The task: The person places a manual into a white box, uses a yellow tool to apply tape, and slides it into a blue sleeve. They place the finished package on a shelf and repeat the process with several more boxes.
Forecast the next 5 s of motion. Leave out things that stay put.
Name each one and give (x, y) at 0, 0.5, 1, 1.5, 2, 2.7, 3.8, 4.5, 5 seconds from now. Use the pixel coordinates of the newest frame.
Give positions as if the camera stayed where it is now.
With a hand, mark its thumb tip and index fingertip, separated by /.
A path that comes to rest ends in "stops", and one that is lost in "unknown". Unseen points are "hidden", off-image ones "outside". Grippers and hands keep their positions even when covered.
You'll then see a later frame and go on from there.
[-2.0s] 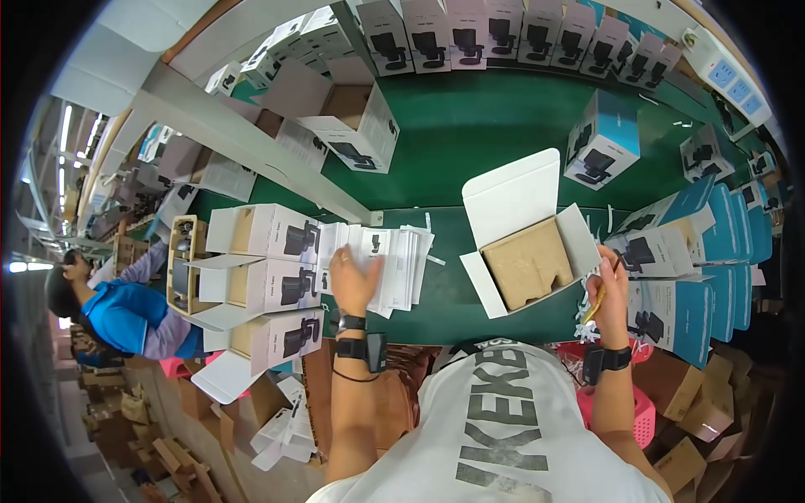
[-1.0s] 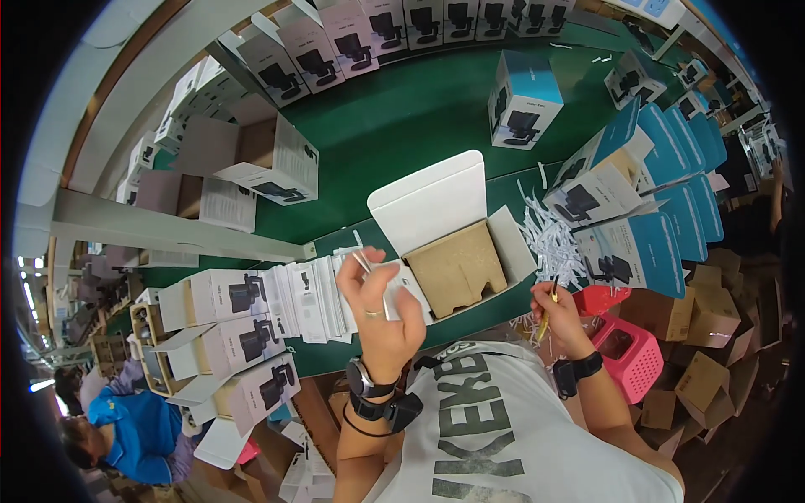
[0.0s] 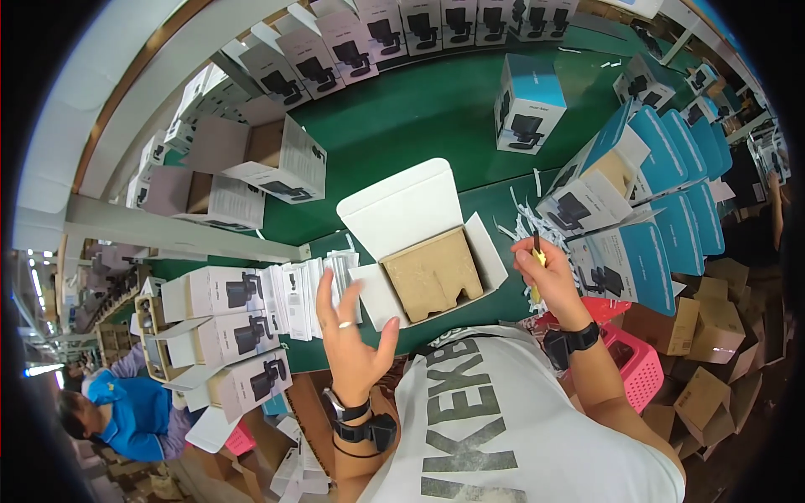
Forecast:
white product box with blue lid: (430, 273) (430, 273) (430, 273) (430, 273) (430, 273) (432, 271) (447, 261) (438, 260) (438, 260)
yellow utility knife: (537, 262) (506, 274) (518, 287) (522, 286) (525, 270) (495, 251) (527, 268) (510, 244) (507, 250)
left hand: (387, 317)/(357, 282) (362, 322)/(329, 288) (349, 317)/(319, 286) outside/(213, 500) outside (461, 315)/(436, 266) (463, 309)/(428, 250) unknown
right hand: (517, 254)/(513, 251) (490, 275)/(488, 274) (497, 287)/(493, 286) (501, 288)/(497, 288) (505, 259)/(505, 259) (477, 260)/(485, 235) (489, 283)/(486, 253) (495, 238)/(502, 234) (487, 252)/(494, 248)

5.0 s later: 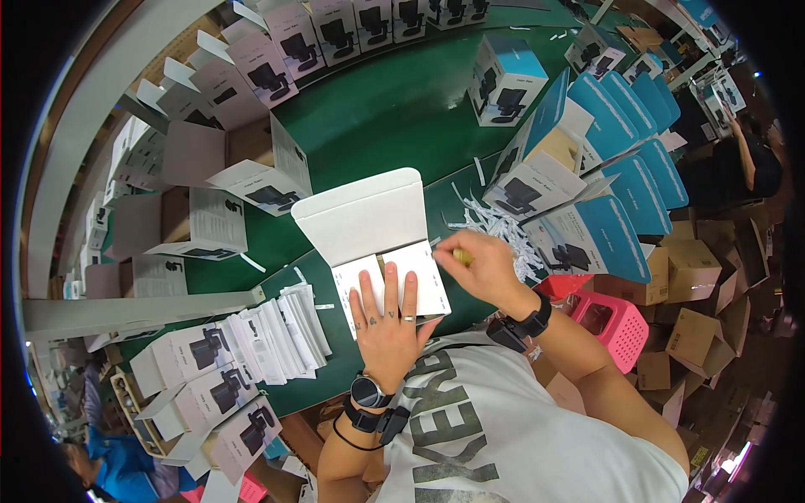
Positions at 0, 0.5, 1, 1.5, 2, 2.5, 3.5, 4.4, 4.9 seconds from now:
white product box with blue lid: (390, 279) (390, 280) (385, 275) (386, 275) (381, 281) (384, 279) (386, 273) (464, 86) (487, 79)
white product box with blue lid: (264, 167) (264, 167) (264, 167) (264, 167) (264, 167) (264, 167) (264, 167) (264, 167) (333, 152)
yellow utility knife: (459, 255) (425, 256) (388, 256) (362, 283) (459, 265) (464, 305) hidden (533, 297) (492, 269)
left hand: (436, 319)/(410, 274) (428, 325)/(404, 287) (416, 320)/(408, 292) (417, 325)/(411, 295) (420, 334)/(400, 286) (378, 330)/(344, 302) (414, 318)/(411, 277) (430, 103)/(405, 98) (300, 203)/(323, 188)
right hand: (439, 262)/(445, 255) (492, 242)/(497, 224) (357, 266)/(357, 261) (358, 286)/(354, 269) (419, 222)/(406, 203) (439, 305)/(431, 278) (448, 307)/(429, 299) (520, 292)/(514, 290) (474, 274)/(472, 259)

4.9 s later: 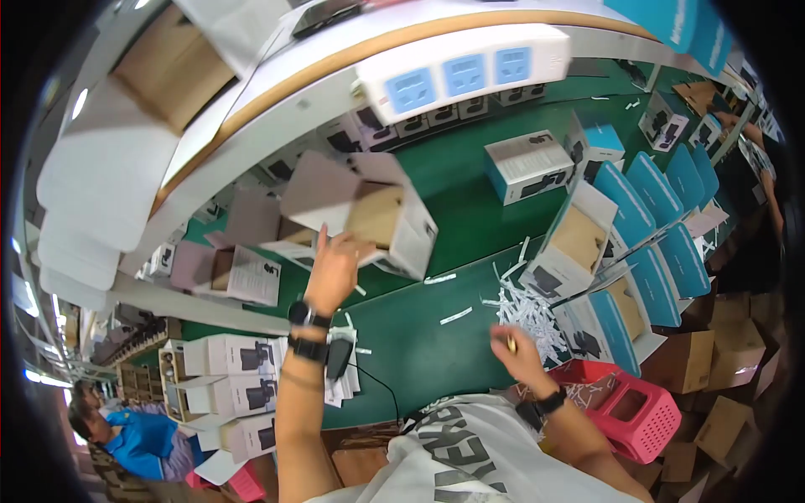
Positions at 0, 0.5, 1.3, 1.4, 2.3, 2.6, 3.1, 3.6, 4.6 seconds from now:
white product box with blue lid: (384, 226) (436, 356) (431, 325) (431, 325) (424, 327) (425, 326) (424, 332) (439, 328) (439, 322)
yellow utility knife: (511, 343) (509, 353) (507, 368) (499, 376) (461, 301) (469, 307) (461, 325) (533, 317) (377, 326)
folded white paper manual: hidden (299, 361) (298, 384) (284, 393) hidden hidden hidden hidden hidden
left hand: (352, 264)/(372, 254) (312, 373)/(297, 365) (283, 376)/(250, 351) (260, 394)/(219, 361) (433, 364)/(420, 323) (435, 366)/(422, 324) (433, 366)/(420, 326) (437, 366)/(423, 325) (424, 376)/(429, 354)
right hand: (493, 345)/(495, 332) (447, 349)/(442, 336) (490, 369)/(493, 359) (485, 377)/(486, 370) (456, 312)/(460, 299) (458, 307)/(462, 298) (449, 324)/(456, 317) (508, 319)/(515, 312) (377, 332)/(375, 319)

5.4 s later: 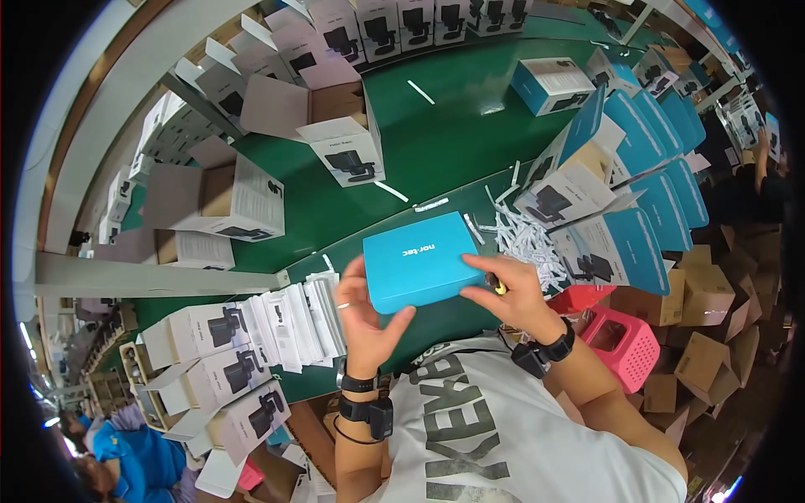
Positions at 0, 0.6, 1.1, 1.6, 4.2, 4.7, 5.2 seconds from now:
white product box with blue lid: (421, 262) (418, 259) (411, 258) (437, 216) (528, 72) stops
white product box with blue lid: (343, 132) (343, 132) (343, 132) (343, 132) (343, 132) (343, 132) (418, 236)
yellow utility knife: (497, 285) (490, 298) (509, 282) (525, 269) hidden (621, 302) (548, 275)
folded white paper manual: hidden hidden hidden hidden (349, 239) (363, 223) hidden
left hand: (409, 307)/(387, 273) (412, 312)/(403, 276) (434, 297)/(429, 247) (446, 239)/(433, 180) (351, 244)/(348, 201) (353, 229)/(337, 187) (412, 268)/(392, 245)
right hand: (465, 294)/(467, 262) (469, 290)/(464, 266) (462, 289)/(458, 275) (505, 262)/(502, 254) unknown

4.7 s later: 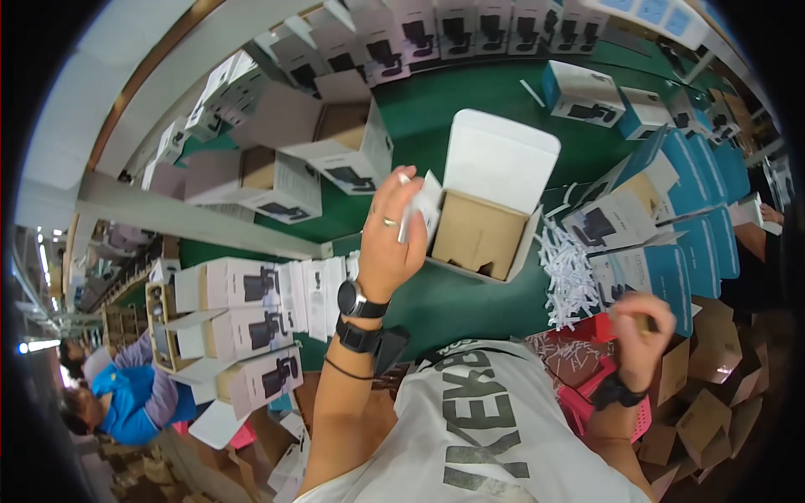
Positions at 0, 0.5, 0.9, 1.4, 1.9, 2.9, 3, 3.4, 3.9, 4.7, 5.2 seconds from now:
white product box with blue lid: (481, 234) (475, 233) (480, 246) (484, 246) (488, 255) (481, 258) (477, 258) (484, 255) (482, 259) (489, 261) (484, 266)
yellow utility knife: (646, 328) (583, 291) (541, 269) (542, 258) (554, 240) (531, 240) (502, 235) (484, 243) (601, 259) (544, 303) (526, 311)
left hand: (408, 212)/(401, 169) (455, 262)/(439, 237) (468, 281)/(439, 245) (502, 297)/(505, 239) unknown
right hand: (632, 320)/(633, 312) (505, 253)/(528, 226) (522, 268)/(534, 239) (527, 259)/(532, 236) (542, 235)/(546, 229) (502, 241)/(501, 225) (472, 238)/(470, 226) (445, 263)/(450, 245) (558, 241)/(567, 217) (516, 310)/(519, 270) (510, 310)/(516, 283)

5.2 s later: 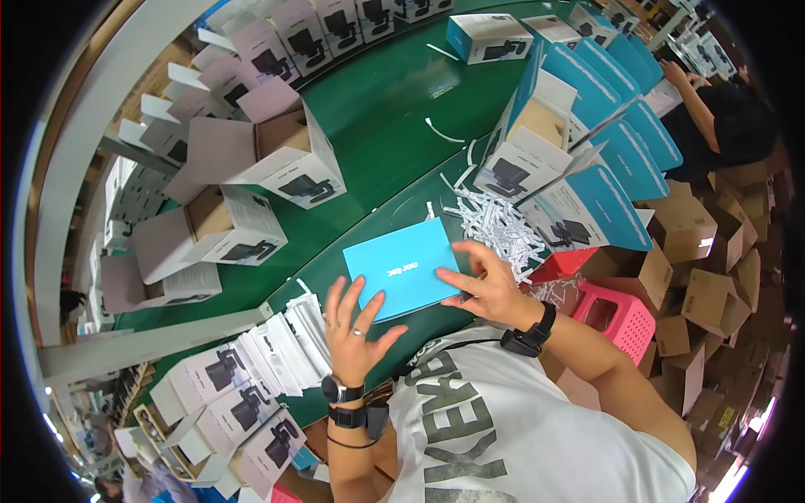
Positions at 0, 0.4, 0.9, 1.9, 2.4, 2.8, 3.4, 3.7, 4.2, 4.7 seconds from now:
white product box with blue lid: (402, 269) (401, 256) (416, 259) (472, 69) (453, 75) stops
white product box with blue lid: (296, 156) (296, 156) (296, 156) (296, 156) (362, 183) (415, 252) (393, 274) (393, 274) (393, 274) (386, 273)
yellow utility knife: (465, 296) (462, 304) (467, 287) (557, 302) (513, 253) (508, 275) (500, 303) (506, 306) (503, 287) (442, 256)
folded white paper manual: hidden hidden hidden hidden hidden (258, 349) (248, 363) (211, 366) (312, 311) hidden
left hand: (403, 326)/(384, 291) (429, 305)/(428, 257) (401, 317)/(391, 253) (454, 81)/(436, 57) (321, 246)/(341, 223) (275, 354)/(252, 346) (262, 368)/(258, 372) (229, 361)/(208, 361) (336, 321)/(278, 310) (422, 312)/(374, 273)
right hand: (450, 299)/(441, 273) (448, 298)/(437, 286) (444, 289)/(441, 280) (546, 299)/(542, 296) (494, 262)/(489, 242) (441, 252)/(443, 225) (490, 291)/(481, 285) (492, 296)/(483, 292) (487, 284)/(479, 280) (427, 262)/(428, 244)

